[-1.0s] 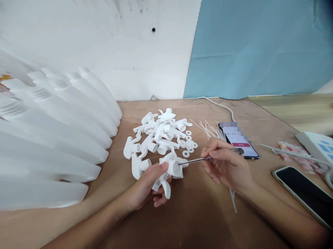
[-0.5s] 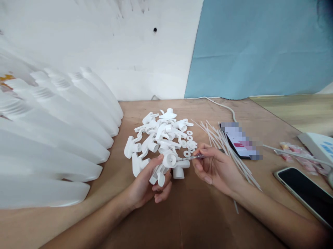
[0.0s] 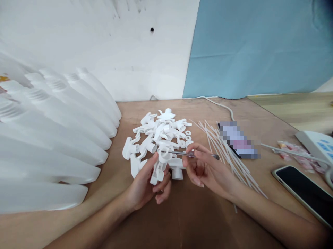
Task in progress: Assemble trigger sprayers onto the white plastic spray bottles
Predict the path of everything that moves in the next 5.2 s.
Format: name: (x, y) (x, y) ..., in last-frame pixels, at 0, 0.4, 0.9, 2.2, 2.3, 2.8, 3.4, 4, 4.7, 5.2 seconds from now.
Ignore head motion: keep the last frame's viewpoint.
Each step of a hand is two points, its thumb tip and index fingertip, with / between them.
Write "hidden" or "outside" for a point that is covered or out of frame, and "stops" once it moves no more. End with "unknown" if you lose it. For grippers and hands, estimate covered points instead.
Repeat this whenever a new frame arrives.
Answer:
thin metal pick tool: (194, 154) (217, 140) (202, 158) (226, 134) (245, 125) (254, 124) hidden hidden hidden hidden
white trigger sprayer head: (161, 163) (157, 160) (171, 183) (150, 152) (150, 151) (150, 154) (150, 151) (147, 153) (154, 147) (153, 149)
white trigger sprayer head: (176, 167) (176, 167) (176, 167) (176, 167) (176, 167) (176, 167) (176, 167) (172, 165) (162, 158) (162, 159)
left hand: (157, 153)/(166, 177) (151, 150)/(165, 177) (175, 191)/(169, 186) (148, 157)/(142, 148) (148, 155)/(141, 141) (149, 156)/(145, 143) (145, 154)/(143, 138) (146, 159)/(147, 148) (152, 156)/(150, 148) (115, 136)/(133, 141)
right hand: (195, 151)/(190, 153) (210, 137)/(204, 138) (191, 153)/(182, 151) (217, 133)/(210, 127) (236, 122)/(237, 112) (253, 124)/(251, 121) (242, 127)/(239, 128) (177, 175)/(173, 165) (193, 155)/(185, 152) (226, 128)/(210, 135)

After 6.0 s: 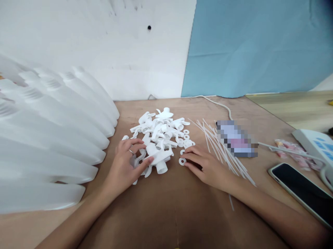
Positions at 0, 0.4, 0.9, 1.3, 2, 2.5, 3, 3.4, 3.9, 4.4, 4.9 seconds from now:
white trigger sprayer head: (149, 151) (176, 185) (172, 172) (170, 172) (173, 168) (172, 168) stops
small white ring washer: (182, 161) (184, 161) (182, 154) (180, 165) (172, 164) (172, 165) (172, 165) hidden hidden hidden hidden
thin translucent dip tube: (220, 169) (220, 169) (220, 169) (220, 169) (220, 169) (220, 169) (220, 169) (220, 169) (220, 169) (204, 145) (216, 150)
left hand: (151, 157)/(147, 148) (162, 180)/(171, 179) (165, 172)/(170, 165) (169, 184)/(170, 171) (162, 176)/(172, 169) (163, 176)/(172, 167) (166, 175)/(171, 168) (165, 174)/(169, 167) (164, 174)/(169, 166) (163, 173)/(169, 157) (164, 175)/(170, 158)
right hand: (187, 162)/(180, 162) (187, 160)/(185, 164) (189, 156)/(183, 156) (187, 168)/(180, 168) (186, 169)/(171, 164) (177, 175)/(171, 166) (177, 173)/(174, 173) (188, 160)/(182, 149) (206, 144)/(201, 135) (208, 147)/(203, 134) (207, 138)/(210, 128)

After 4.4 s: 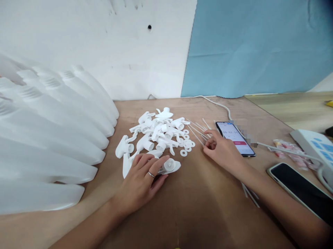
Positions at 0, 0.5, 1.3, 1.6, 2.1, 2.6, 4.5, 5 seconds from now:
white trigger sprayer head: (170, 166) (170, 166) (171, 167) (171, 166) (170, 165) (170, 166) (238, 126) (225, 120)
thin translucent dip tube: (204, 145) (217, 150) (211, 162) (215, 122) (197, 138) (211, 106) (200, 131) (194, 135)
right hand: (208, 147)/(203, 134) (207, 138)/(210, 128) (210, 161)/(214, 166) (202, 150)/(205, 144) (174, 154)/(181, 158) (168, 156)/(176, 162) (220, 135)/(223, 125) (223, 125)/(216, 131)

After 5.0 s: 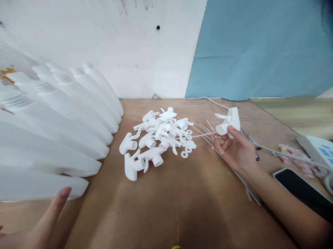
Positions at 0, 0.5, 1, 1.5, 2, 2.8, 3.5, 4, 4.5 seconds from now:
white trigger sprayer head: (229, 122) (236, 119) (260, 116) (243, 118) (189, 132) (192, 134) stops
thin translucent dip tube: (198, 136) (204, 126) (213, 121) (206, 130) hidden hidden hidden hidden hidden
white plastic spray bottle: (37, 185) (138, 158) (143, 145) (147, 150) (147, 154) stops
right hand: (227, 127)/(220, 132) (238, 121)/(231, 125) (261, 118)/(258, 118) (241, 120)/(237, 124) (186, 140)/(185, 135) (185, 139)/(186, 133) (186, 142)/(188, 134) (186, 141)/(186, 133) (186, 141)/(186, 131)

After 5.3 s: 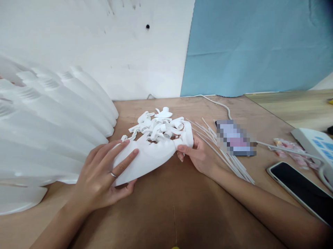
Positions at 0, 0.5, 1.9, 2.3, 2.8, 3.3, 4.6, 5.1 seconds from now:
white trigger sprayer head: (186, 136) (189, 138) (192, 136) (192, 126) (218, 117) hidden (208, 51) (207, 49)
white plastic spray bottle: (143, 158) (144, 160) (144, 161) (143, 154) (156, 153) (159, 171) (196, 84) (195, 84)
left hand: (131, 171)/(139, 152) (131, 173)/(139, 155) (133, 175)/(140, 156) (134, 170)/(140, 157) (134, 172)/(130, 158) (156, 203)/(158, 184) (125, 161)/(128, 156) (131, 167)/(133, 159)
right hand: (178, 146)/(177, 138) (178, 144)/(183, 149) (176, 153)/(172, 137) (177, 147)/(173, 142) (192, 147)/(178, 144) (170, 189)/(171, 138) (193, 89)/(205, 78) (190, 150)/(186, 146)

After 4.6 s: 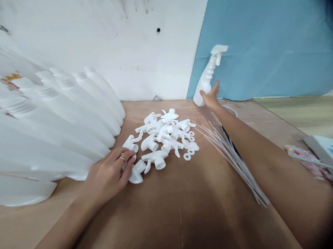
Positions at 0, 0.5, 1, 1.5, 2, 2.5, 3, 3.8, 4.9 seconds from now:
white trigger sprayer head: (137, 172) (137, 169) (146, 184) (176, 175) (175, 181) (180, 171) (179, 169) (178, 169) (176, 167)
small white ring washer: (187, 156) (187, 156) (186, 158) (187, 161) (184, 163) (187, 158) (180, 167) (178, 165) hidden
thin translucent dip tube: hidden hidden (224, 161) (224, 161) (224, 161) (224, 161) (224, 161) (224, 161) (219, 151)
left hand: (132, 160)/(135, 155) (137, 166)/(139, 159) (142, 188)/(149, 175) (175, 181)/(175, 174) (175, 186)/(173, 179) (170, 177)/(174, 173) (171, 176)/(174, 169) (169, 175)/(180, 170) (169, 173)/(173, 163)
right hand: (200, 91)/(213, 80) (196, 152)/(192, 149) (190, 161)/(184, 159) (189, 163)/(182, 160) (188, 164)/(181, 165) (193, 159)/(186, 158) (184, 177)/(176, 166) (182, 176)/(177, 172) (213, 135)/(208, 131)

